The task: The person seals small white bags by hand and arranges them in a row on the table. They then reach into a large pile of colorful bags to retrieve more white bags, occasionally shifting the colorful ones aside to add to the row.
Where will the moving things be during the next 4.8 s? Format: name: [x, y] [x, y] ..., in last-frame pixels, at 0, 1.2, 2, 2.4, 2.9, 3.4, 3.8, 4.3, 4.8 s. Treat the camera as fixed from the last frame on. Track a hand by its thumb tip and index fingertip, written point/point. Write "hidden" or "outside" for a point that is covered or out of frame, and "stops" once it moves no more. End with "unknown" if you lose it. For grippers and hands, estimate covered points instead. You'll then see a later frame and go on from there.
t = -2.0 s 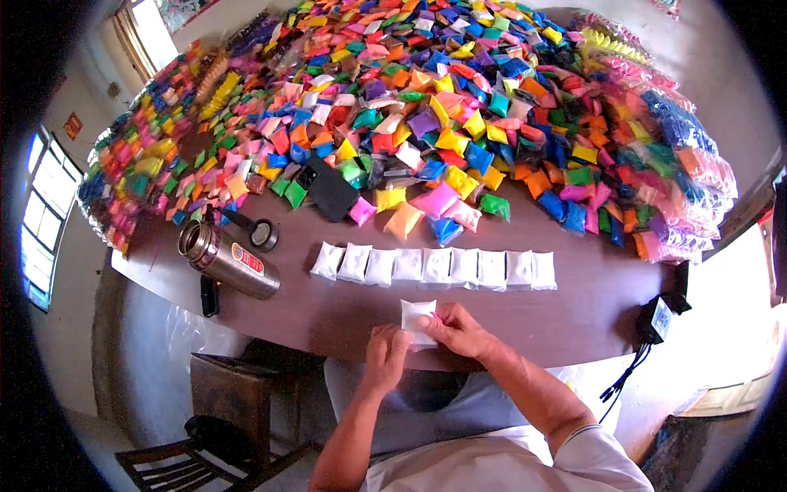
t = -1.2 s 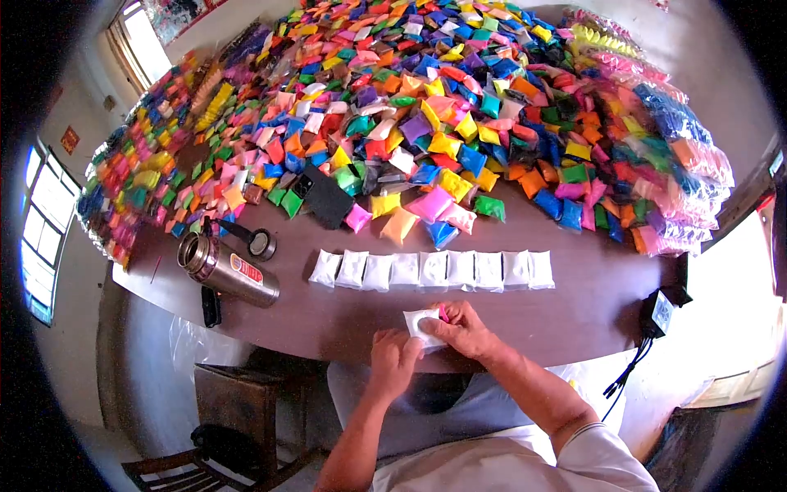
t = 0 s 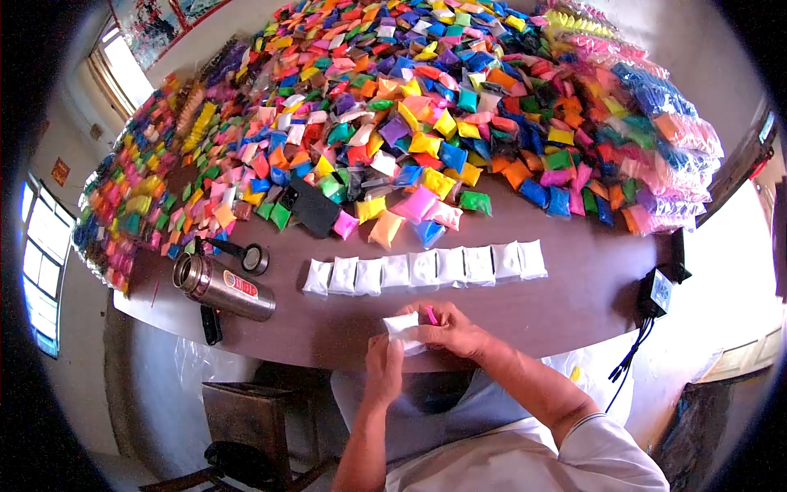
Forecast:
small white bag: [403, 331] [404, 323] [424, 321] [571, 253] [558, 255] stops
small pink tool: [432, 316] hidden hidden [584, 242] [569, 241] [527, 203] hidden hidden hidden
left hand: [396, 343]/[406, 336] [394, 343]/[405, 348] [407, 343]/[406, 346] [420, 343]/[410, 357] [418, 344]/[410, 358] [399, 336]/[394, 344] [344, 318]/[341, 325] [350, 319]/[343, 331] [351, 322]/[346, 328]
right hand: [411, 329]/[402, 323] [404, 330]/[401, 342] [424, 323]/[420, 318] [570, 257]/[574, 261] [562, 247]/[574, 249] [523, 206]/[529, 211] [415, 172]/[416, 170] [366, 136]/[360, 119] [378, 129]/[374, 118]

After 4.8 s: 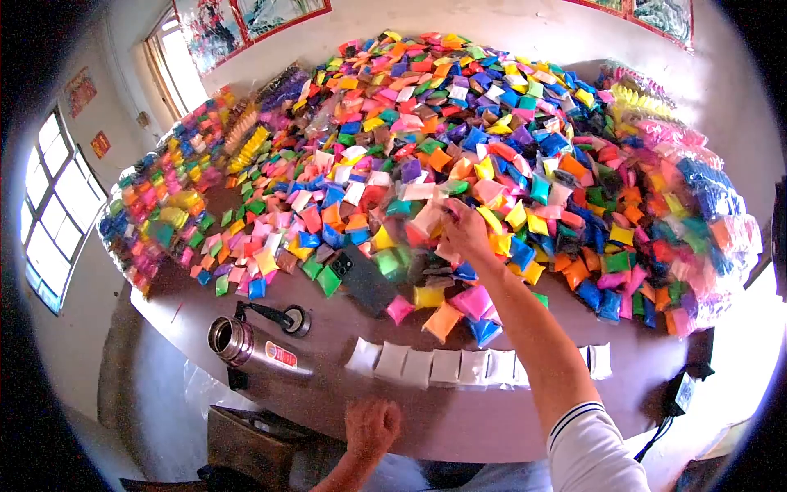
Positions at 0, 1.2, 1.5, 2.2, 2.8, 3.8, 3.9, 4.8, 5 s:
pale pink bag: [428, 218] [432, 236] stops
pale pink bag: [559, 194] [559, 194] [559, 194] [575, 192] [563, 194] stops
right hand: [448, 213]/[445, 199] [493, 250]/[497, 245] [542, 217]/[541, 219] [587, 195]/[587, 196] [608, 185]/[605, 174] [629, 177]/[628, 187] [619, 172]/[615, 178] [406, 200]/[406, 186] [408, 198]/[412, 185]

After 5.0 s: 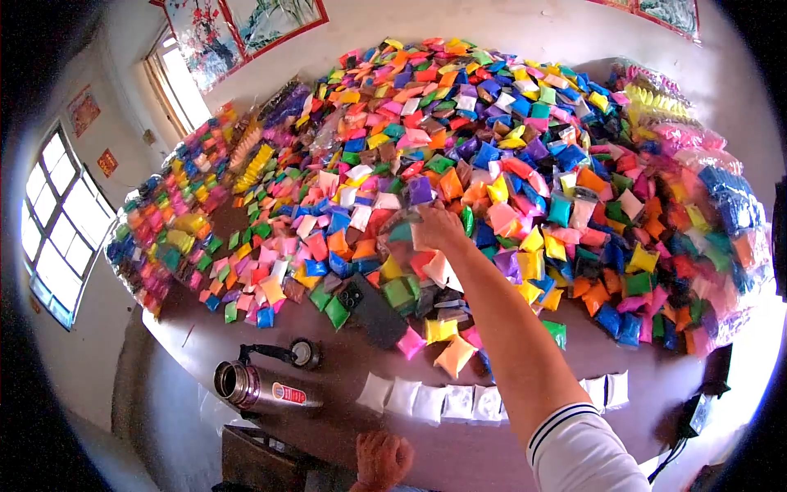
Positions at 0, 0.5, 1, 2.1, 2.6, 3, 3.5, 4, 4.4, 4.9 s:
small white bag: hidden hidden hidden [413, 198] [455, 196] [498, 380] [497, 474] stops
small pink tool: hidden hidden hidden hidden hidden hidden [526, 457] [525, 465] [516, 478] [519, 467]
pinkish white bag: [422, 236] [391, 253] stops
left hand: [403, 442]/[397, 446] [403, 444]/[397, 448] [405, 443]/[402, 444] [403, 441]/[399, 442] [403, 446]/[397, 450] [408, 443]/[400, 453] [485, 480]/[488, 475] [486, 487]/[490, 482] [484, 485]/[486, 484] [485, 486]/[488, 490]
right hand: [417, 223]/[420, 209] [419, 227]/[416, 212] [424, 213]/[421, 204] [419, 200]/[422, 194] [478, 166]/[461, 184] [491, 369]/[488, 362] [495, 480]/[488, 467] [498, 476]/[495, 473] [499, 481]/[493, 475] [517, 474]/[496, 473]

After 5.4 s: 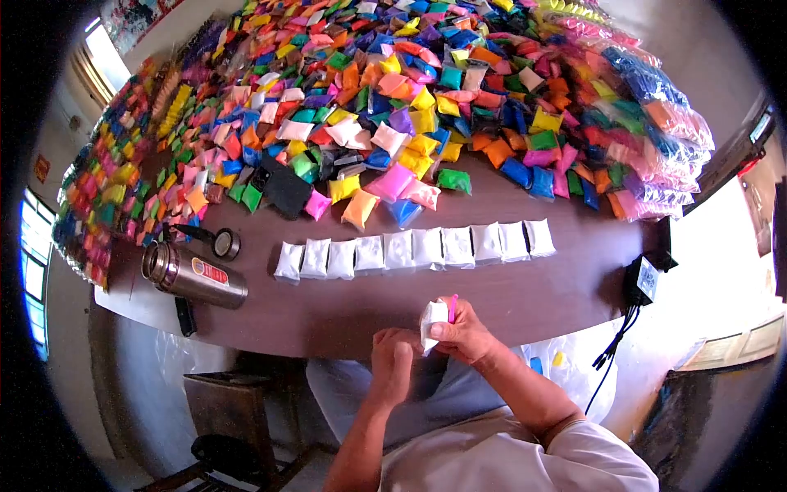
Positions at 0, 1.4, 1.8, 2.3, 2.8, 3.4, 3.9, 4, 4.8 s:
small white bag: [432, 325] [416, 323] [414, 322] [417, 323] [409, 321] [415, 324] [412, 321] [412, 322] [561, 233]
small pink tool: [453, 307] hidden [440, 318] [436, 312] [447, 319] [441, 322] [443, 323] [440, 322] [575, 223]
left hand: [408, 343]/[421, 344] [415, 347]/[421, 339] [414, 345]/[418, 340] [417, 345]/[422, 347] [411, 343]/[423, 355] [423, 345]/[424, 343] [418, 347]/[422, 348] [421, 348]/[423, 349] [435, 346]/[425, 366]
right hand: [431, 328]/[429, 324] [417, 334]/[414, 346] [422, 320]/[412, 328] [419, 319]/[414, 330] [427, 320]/[418, 333] [418, 335]/[411, 340] [425, 325]/[413, 330] [425, 327]/[413, 331] [565, 232]/[571, 234]

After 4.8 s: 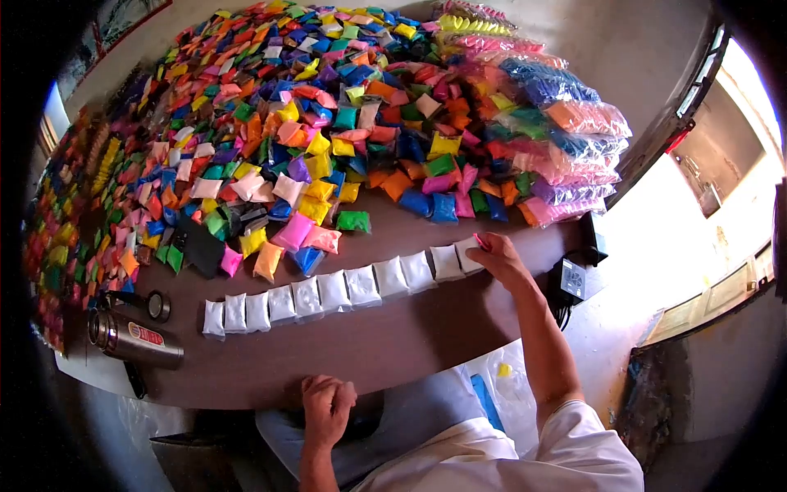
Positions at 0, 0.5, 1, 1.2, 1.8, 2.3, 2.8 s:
small pink tool: [481, 242] [459, 247] [415, 254] [394, 260] [326, 279] [270, 294] hidden
right hand: [471, 253]/[479, 254] [450, 260]/[461, 245] [410, 258]/[418, 251] [389, 273]/[402, 264] [326, 288]/[332, 277] [270, 296]/[276, 286] [234, 307]/[236, 294]

